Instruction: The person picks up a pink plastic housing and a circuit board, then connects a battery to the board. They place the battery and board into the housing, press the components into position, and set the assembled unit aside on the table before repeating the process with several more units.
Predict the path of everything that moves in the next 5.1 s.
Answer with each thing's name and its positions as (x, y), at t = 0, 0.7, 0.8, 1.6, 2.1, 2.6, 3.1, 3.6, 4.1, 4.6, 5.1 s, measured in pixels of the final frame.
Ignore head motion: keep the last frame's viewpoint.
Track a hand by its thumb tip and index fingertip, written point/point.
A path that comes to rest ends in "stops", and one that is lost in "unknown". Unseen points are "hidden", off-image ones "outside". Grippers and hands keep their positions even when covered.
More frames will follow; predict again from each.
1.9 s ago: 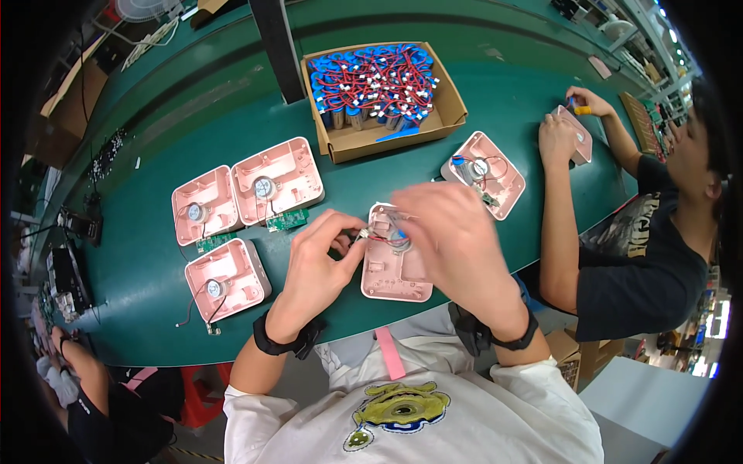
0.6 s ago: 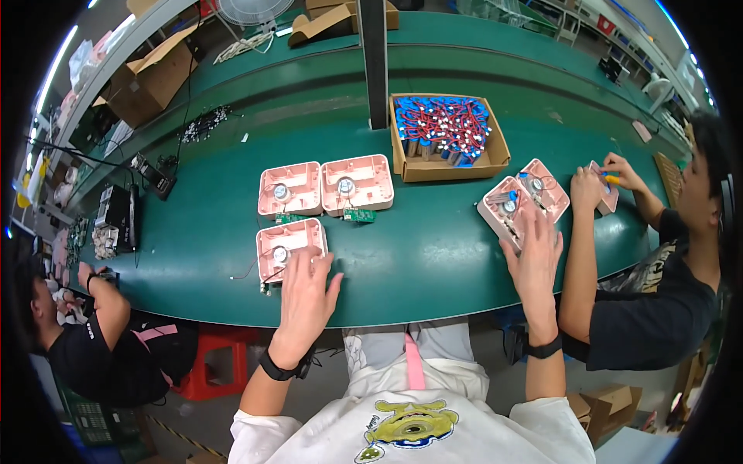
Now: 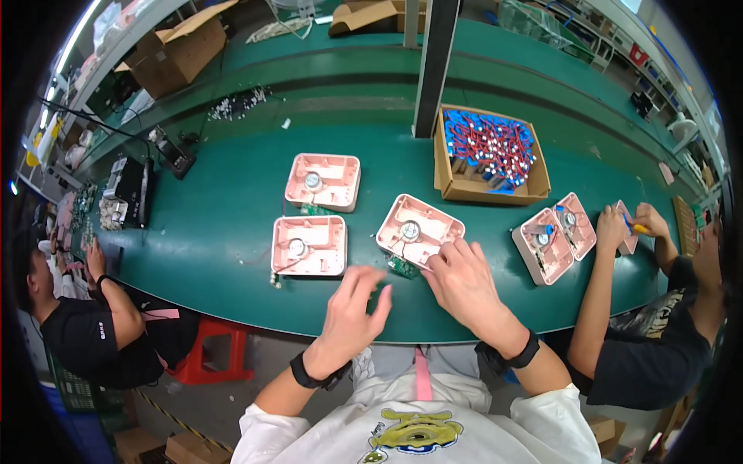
pink plastic housing: (420, 232) (452, 274) (457, 277) (464, 287) stops
green circuit board: (402, 267) (428, 246) (438, 248) (449, 252) (457, 251) (461, 254) (450, 253) (451, 255) (450, 254) (446, 255) (439, 255)
left hand: (385, 289)/(379, 271) (432, 255)/(420, 236) (443, 254)/(433, 237) (454, 255)/(446, 244) (462, 256)/(454, 245) (465, 263)/(455, 250) (456, 261)/(452, 249) (456, 260)/(453, 249) (456, 260)/(451, 249) (455, 263)/(452, 250) (437, 246)/(439, 220)
right hand: (431, 270)/(432, 260) (461, 253)/(459, 245) (475, 253)/(474, 249) (490, 250)/(488, 244) (496, 248)/(494, 245) (490, 262)/(490, 258) (481, 267)/(484, 267) (483, 273)/(486, 275) stops

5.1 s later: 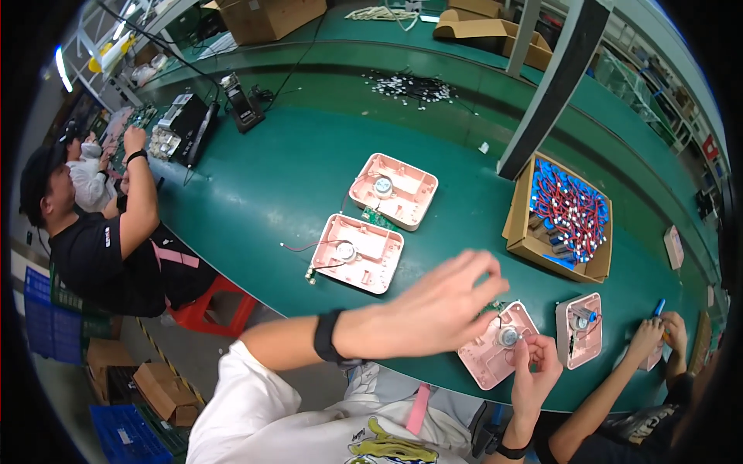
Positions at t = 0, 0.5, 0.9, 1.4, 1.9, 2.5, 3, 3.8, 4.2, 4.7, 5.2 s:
green circuit board: (496, 306) (496, 306) (496, 306) (496, 306) (496, 306) (496, 306) (487, 303) (489, 314) (492, 315) (488, 320) (485, 299)
left hand: (491, 302)/(503, 278) (423, 102)/(432, 75) (420, 107)/(428, 79) (435, 109)/(452, 87) (445, 116)/(458, 102) (446, 98)/(453, 89) (485, 303)/(489, 290) (484, 320)/(488, 310) (492, 322)/(501, 313) (491, 321)/(505, 311) (488, 303)/(495, 294)
right hand: (520, 343)/(522, 344) (530, 352)/(534, 350) (531, 360)/(536, 360) (525, 361)/(528, 362) (527, 356)/(530, 359) (519, 348)/(524, 348) (524, 342)/(529, 341) (507, 329)/(514, 327) (507, 328)/(512, 326) (508, 327)/(511, 325) (534, 303)/(539, 294)

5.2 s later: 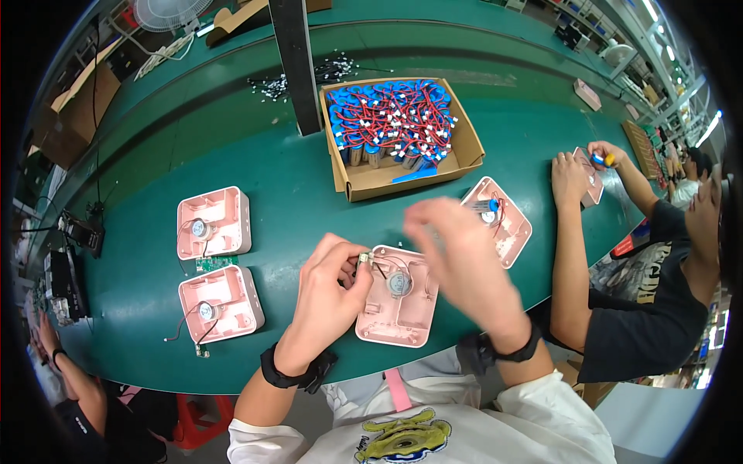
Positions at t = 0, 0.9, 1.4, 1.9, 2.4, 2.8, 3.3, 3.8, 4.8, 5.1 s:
pink plastic housing: (397, 296) (397, 296) (397, 296) (397, 296) (397, 296) (397, 296) (397, 296) (462, 273) (506, 213) (506, 213)
pink plastic housing: (221, 304) (221, 304) (221, 304) (221, 304) (221, 304) (221, 304) (221, 304) (221, 304) (315, 303) (334, 304)
green circuit board: (358, 264) (361, 264) (365, 274) (368, 271) (370, 270) (368, 275) (373, 285) (428, 298) hidden hidden
blue battery with red wires: hidden (455, 138) (416, 264) (412, 278) (419, 278) (417, 279) (411, 288) (451, 265) (500, 197) (500, 197)
left hand: (365, 265)/(365, 252) (368, 267)/(366, 258) (374, 277)/(373, 263) (375, 270)/(375, 260) (376, 271)/(374, 262) (376, 272)/(374, 263) (369, 279)/(371, 276) (368, 286)/(363, 283) (334, 345)/(336, 332) (274, 322)/(246, 291)
right hand: (411, 236)/(411, 223) (496, 86)/(484, 69) (428, 233)/(420, 220) (411, 258)/(410, 251) (399, 273)/(400, 268) (398, 273)/(398, 272) (389, 309)/(398, 271) (436, 307)/(436, 254) (404, 147)/(400, 135) (433, 82)/(426, 77)

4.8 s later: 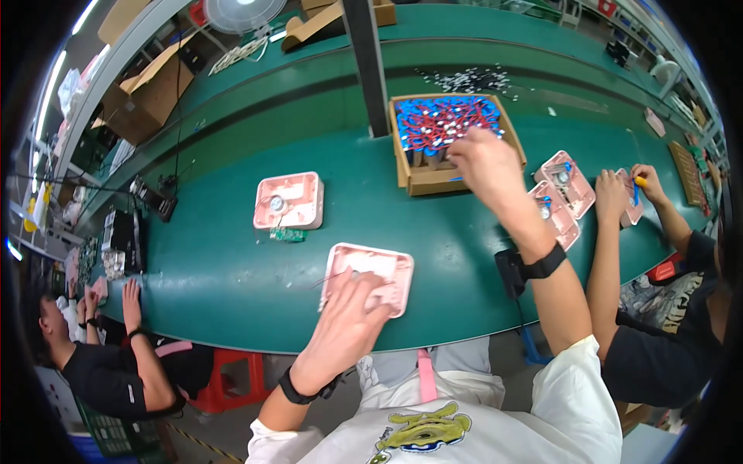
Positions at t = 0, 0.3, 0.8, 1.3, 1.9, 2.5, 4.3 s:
pink plastic housing: (368, 280) (384, 282) (401, 273) (437, 266) stops
green circuit board: (260, 301) (260, 301) (346, 275) (404, 236) (391, 242) (404, 240) (413, 238)
blue battery with red wires: hidden (462, 153) (493, 218) (471, 232) (454, 242) (461, 245) hidden
left hand: (378, 318)/(381, 305) (329, 290)/(310, 259) (352, 284)/(336, 251) (402, 241)/(406, 225) (393, 255)/(389, 246) (404, 248)/(402, 238) (413, 252)/(416, 232)
right hand: (458, 154)/(455, 143) (477, 98)/(472, 94) (462, 147)/(457, 138) (435, 222)/(437, 217) (402, 210)/(396, 212) (406, 208)/(399, 211) (429, 239)/(431, 240)

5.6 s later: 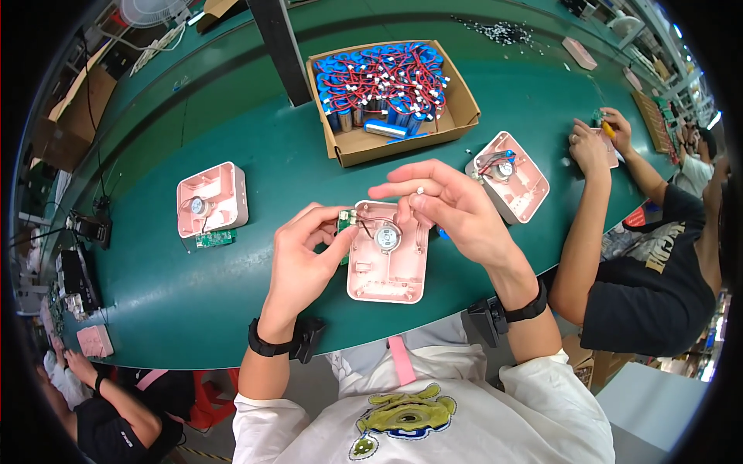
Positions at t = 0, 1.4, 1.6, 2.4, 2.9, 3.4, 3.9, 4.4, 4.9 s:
pink plastic housing: (389, 252) (389, 252) (389, 252) (389, 252) (389, 252) (389, 252) (389, 252) (389, 252) (438, 231)
green circuit board: (347, 223) (358, 226) (359, 226) (340, 217) (343, 208) (333, 264) (345, 269) (527, 193) (527, 193)
blue battery with red wires: (442, 232) hidden hidden (417, 211) (410, 171) (350, 199) (354, 233) (361, 228) (412, 223)
left hand: (351, 233)/(352, 213) (359, 234)/(358, 213) (358, 235)/(358, 214) (346, 230)/(347, 208) (347, 213)/(349, 190) (327, 245)/(316, 236) (337, 246)/(332, 235) (337, 255)/(330, 216) (395, 304)/(392, 244)
right hand: (413, 200)/(392, 172) (382, 224)/(388, 220) (378, 227)/(385, 222) (396, 217)/(395, 200) (417, 196)/(418, 163) (358, 214)/(346, 189) (380, 232)/(349, 221) (382, 226)/(367, 217) (417, 293)/(433, 239)

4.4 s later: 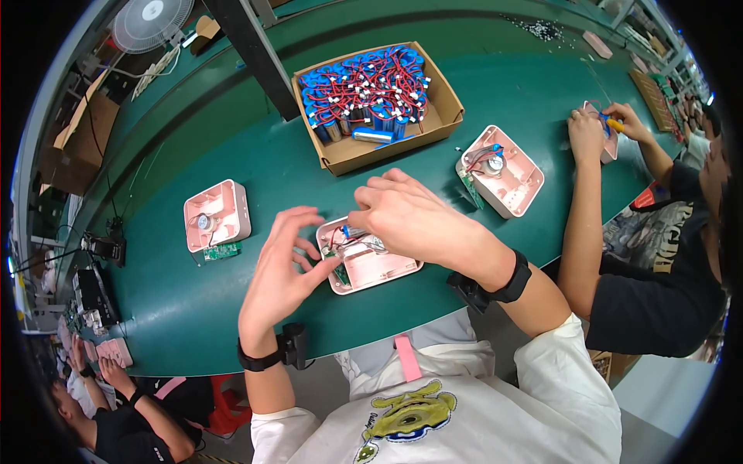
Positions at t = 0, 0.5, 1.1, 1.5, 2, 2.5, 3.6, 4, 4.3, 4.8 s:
pink plastic housing: (369, 254) (424, 230) (489, 179) (490, 168) stops
pink plastic housing: (216, 216) (216, 216) (216, 216) (242, 215) (378, 271) (394, 240) stops
green circuit board: (222, 251) (222, 251) (222, 251) (237, 254) (346, 258) (353, 259) (363, 244) (360, 236) (362, 231) (362, 239)
blue battery with red wires: (355, 232) (402, 224) (473, 191) (480, 177) stops
left hand: (334, 259)/(325, 223) (392, 304)/(386, 245) (221, 252)/(212, 236) (280, 250)/(272, 243) (354, 312)/(357, 306) (352, 248)/(351, 236) (364, 245)/(362, 225) (363, 240)/(360, 222) (364, 247)/(361, 236) (356, 237)/(350, 215)
right hand: (375, 229)/(360, 222) (413, 292)/(423, 238) (482, 232)/(489, 189) (443, 263)/(441, 232) (377, 225)/(370, 209) (395, 194)/(388, 188) (402, 231)/(405, 221) (389, 236)/(390, 228) (379, 242)/(379, 234) (388, 232)/(393, 226)

